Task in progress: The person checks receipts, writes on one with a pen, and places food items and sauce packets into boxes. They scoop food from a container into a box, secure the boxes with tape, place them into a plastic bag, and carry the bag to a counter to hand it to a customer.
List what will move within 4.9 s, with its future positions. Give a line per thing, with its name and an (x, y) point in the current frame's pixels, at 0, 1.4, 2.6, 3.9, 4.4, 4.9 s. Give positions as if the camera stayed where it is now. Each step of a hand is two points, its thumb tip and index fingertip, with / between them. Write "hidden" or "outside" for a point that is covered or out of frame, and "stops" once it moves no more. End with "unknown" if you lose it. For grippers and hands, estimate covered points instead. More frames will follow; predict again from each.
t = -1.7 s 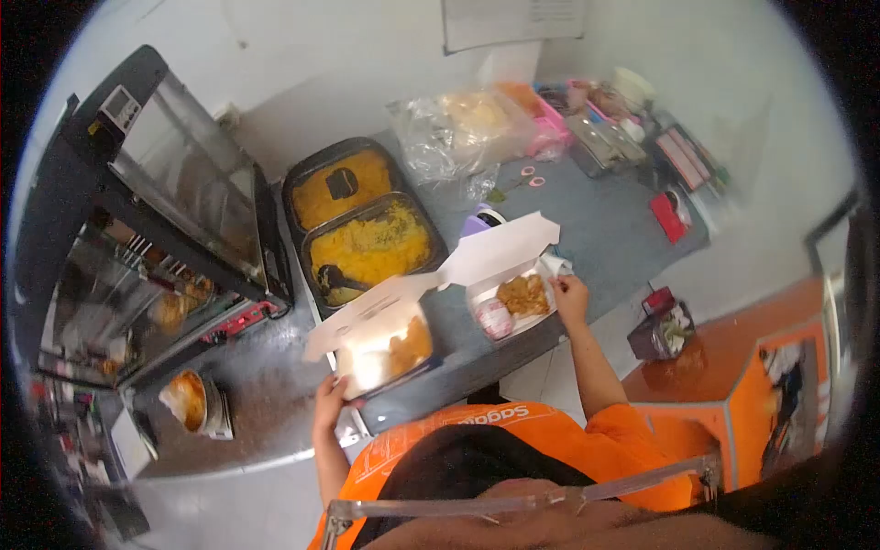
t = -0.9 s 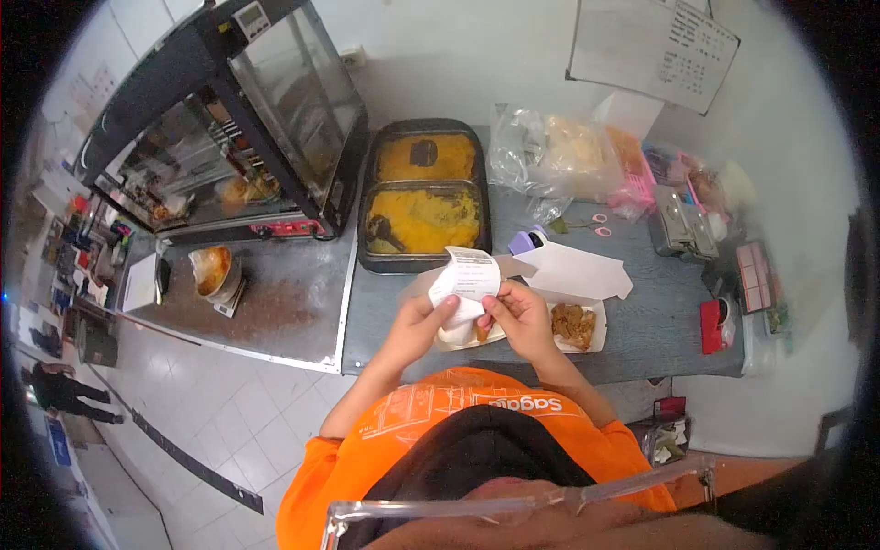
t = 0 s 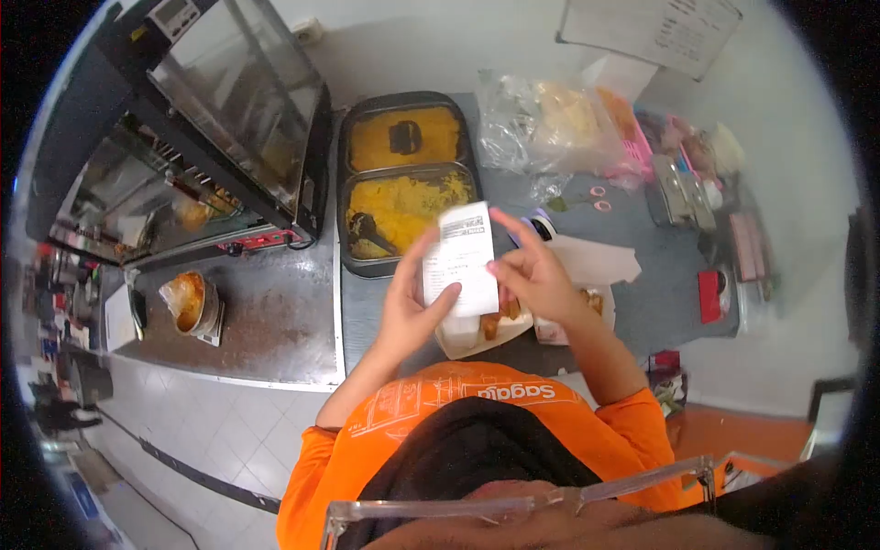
white paper receipt: (461, 260) (430, 247) (570, 262) (485, 354) (506, 348) (530, 352)
left hand: (451, 281)/(437, 240) (428, 281)/(426, 233) (580, 286)/(567, 258) (495, 364)/(474, 349) (532, 353)/(521, 350) (542, 337)/(528, 339)
right hand: (496, 268)/(496, 219) (538, 133)/(533, 123) (632, 143)/(630, 134) (586, 295)/(581, 289) (546, 300)/(538, 299) (546, 318)/(532, 310)

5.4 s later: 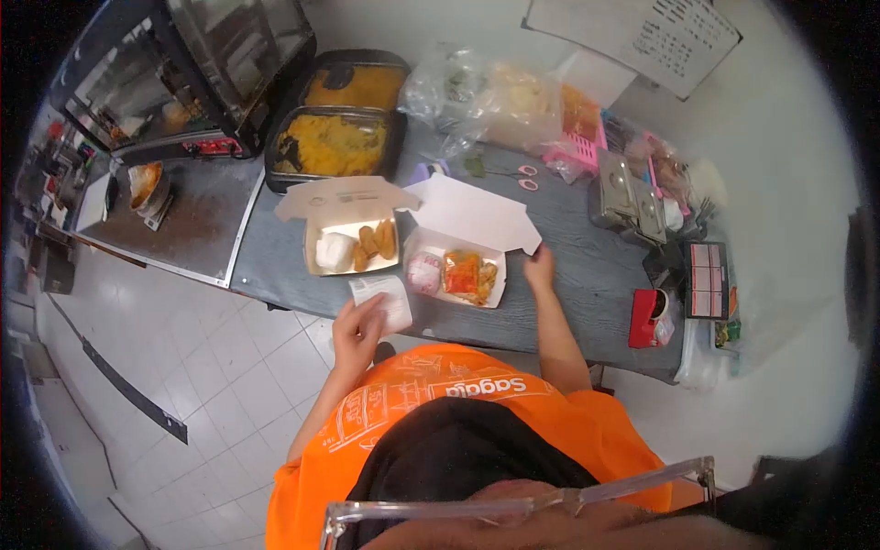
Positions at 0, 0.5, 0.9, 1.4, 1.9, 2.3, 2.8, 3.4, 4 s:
red takeaway box with white interior: (457, 265) (457, 265) (457, 265) (457, 265) (457, 265) (457, 265) (457, 265) (457, 265) (471, 276)
white paper receipt: (382, 301) (555, 303) (548, 289) (549, 288) (549, 287) (550, 287) (549, 288) (547, 289) (557, 296)
blue pen: hidden (542, 265) (602, 305) (573, 314) (571, 324) (566, 327) (571, 325) (570, 302) (567, 294)
left hand: (383, 318)/(384, 299) (545, 319)/(554, 296) (543, 316)/(543, 290) (543, 317)/(544, 289) (543, 315)/(546, 289) (541, 317)/(545, 290) (543, 319)/(546, 290) (541, 320)/(544, 295) (428, 271)/(420, 256)
right hand: (525, 251)/(534, 240) (542, 265)/(538, 253) (581, 301)/(576, 297) (555, 306)/(555, 306) (556, 313)/(558, 309) (549, 319)/(551, 313) (557, 314)/(560, 311) (553, 307)/(556, 309) (512, 300)/(515, 299)

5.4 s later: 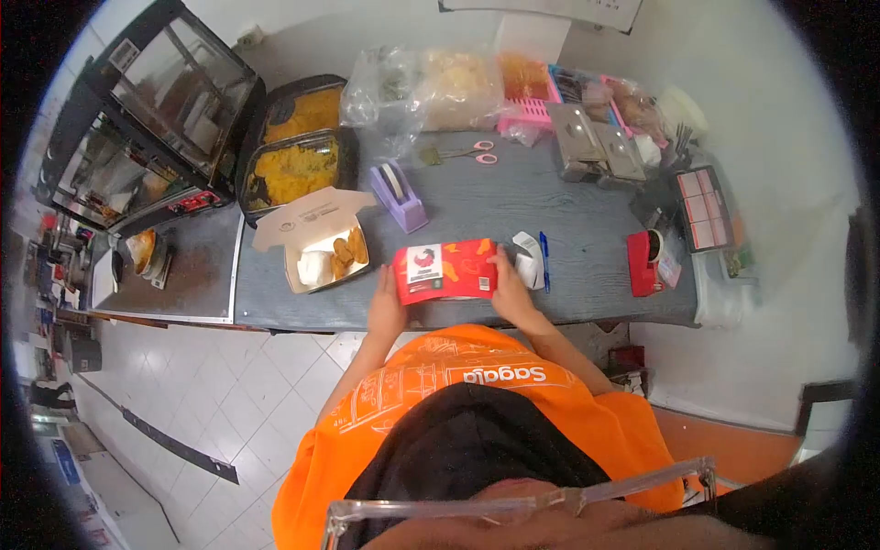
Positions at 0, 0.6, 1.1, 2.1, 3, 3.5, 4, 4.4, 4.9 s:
white paper receipt: (527, 260) (527, 260) (527, 260) (542, 258) (550, 172) (510, 184) (461, 294) (447, 273) (443, 271)
left hand: (396, 293)/(389, 265) (393, 287)/(381, 262) (420, 325)/(417, 274) (431, 310)/(420, 279) (459, 292)/(448, 255) (460, 293)/(447, 258) (450, 311)/(429, 274) (437, 303)/(434, 287) (441, 302)/(433, 282)
right hand: (495, 282)/(492, 257) (476, 272)/(470, 245) (467, 313)/(453, 262) (549, 282)/(551, 258) (541, 185)/(558, 173) (513, 210)/(514, 199) (455, 290)/(452, 285) (408, 199)/(413, 195) (428, 200)/(433, 197)

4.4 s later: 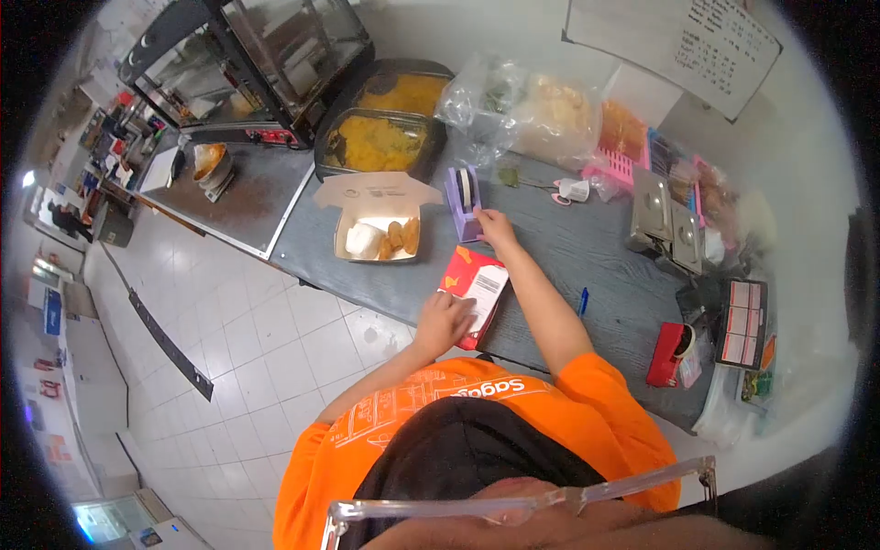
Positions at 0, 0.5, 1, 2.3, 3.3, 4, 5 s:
red takeaway box with white interior: (470, 293) (471, 293) (471, 294) (469, 296) (541, 300) stops
white paper receipt: (484, 294) (482, 292) (483, 292) (479, 296) (561, 291) stops
white paper receipt: (575, 190) (575, 190) (575, 190) (575, 190) (575, 190) (574, 186) (344, 169)
left hand: (464, 317)/(467, 302) (468, 318)/(468, 297) (470, 320)/(469, 300) (470, 328)/(467, 298) (464, 283)/(466, 276) (442, 304)/(438, 283) (332, 191)/(336, 155)
right hand: (475, 211)/(480, 208) (492, 218)/(499, 217) (496, 225)/(505, 203) (504, 287)/(511, 271) (601, 296)/(606, 288) (531, 197)/(544, 173) (463, 95)/(464, 89)

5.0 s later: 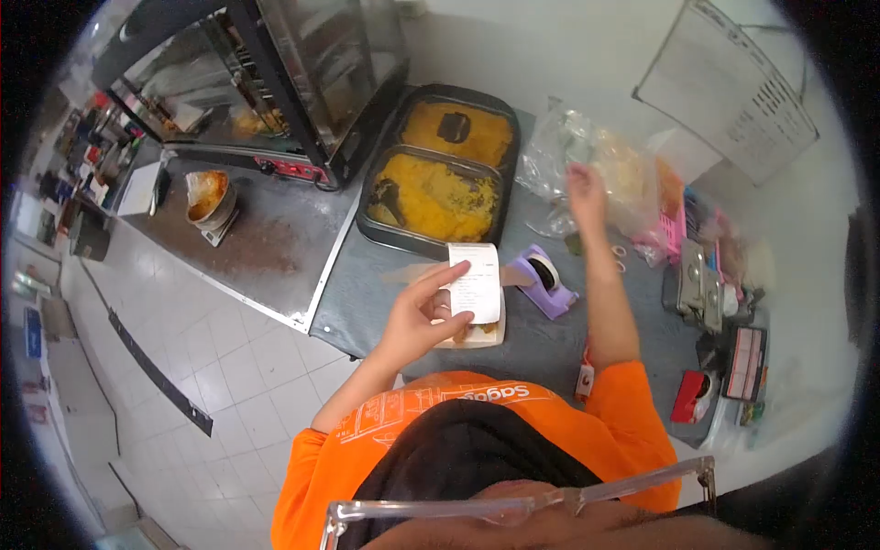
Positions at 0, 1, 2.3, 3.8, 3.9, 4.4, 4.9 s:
white paper receipt: (474, 283) (444, 293) (373, 255) (329, 247) (335, 254) (337, 212) (349, 201)
green sauce packet: hidden (601, 156) (430, 334) (430, 334) (430, 334) hidden hidden
brown sauce packet: hidden hidden (709, 242) (527, 290) (459, 326) (432, 319) (432, 319)
left hand: (468, 317)/(467, 266) (445, 331)/(430, 276) (368, 274)/(363, 253) (333, 267)/(332, 251) (338, 271)/(338, 256) (377, 239)/(352, 214) (377, 225)/(364, 209)
right hand: (573, 176)/(572, 167) (606, 156)/(603, 152) (716, 250)/(717, 247) (555, 279)/(554, 267) (477, 315)/(470, 304) (509, 193)/(503, 207) (505, 165)/(495, 181)

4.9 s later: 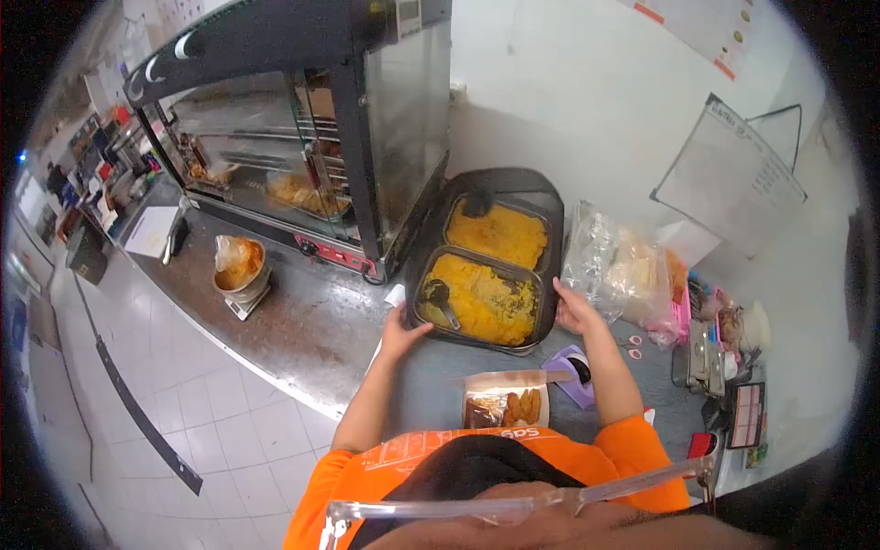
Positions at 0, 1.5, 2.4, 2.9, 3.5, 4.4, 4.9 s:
white paper receipt: (396, 296) (399, 314) (386, 399) (384, 408) (483, 430) (568, 448) (567, 448)
dark transparent food warmer lid: (485, 257) (455, 227) stops
black serving scoop: (440, 298) hidden (532, 396) (552, 367) (535, 310) stops
left hand: (426, 324)/(408, 305) (458, 331)/(410, 313) (386, 416)/(388, 411) (387, 417)/(384, 406) (475, 448)/(483, 443) (560, 471)/(562, 449) (559, 471)/(562, 448)
right hand: (556, 276)/(546, 290) (458, 326)/(462, 317) (547, 411)/(541, 410) (562, 394)/(551, 393) (658, 417)/(661, 410) (588, 477)/(589, 472) (576, 473)/(579, 468)

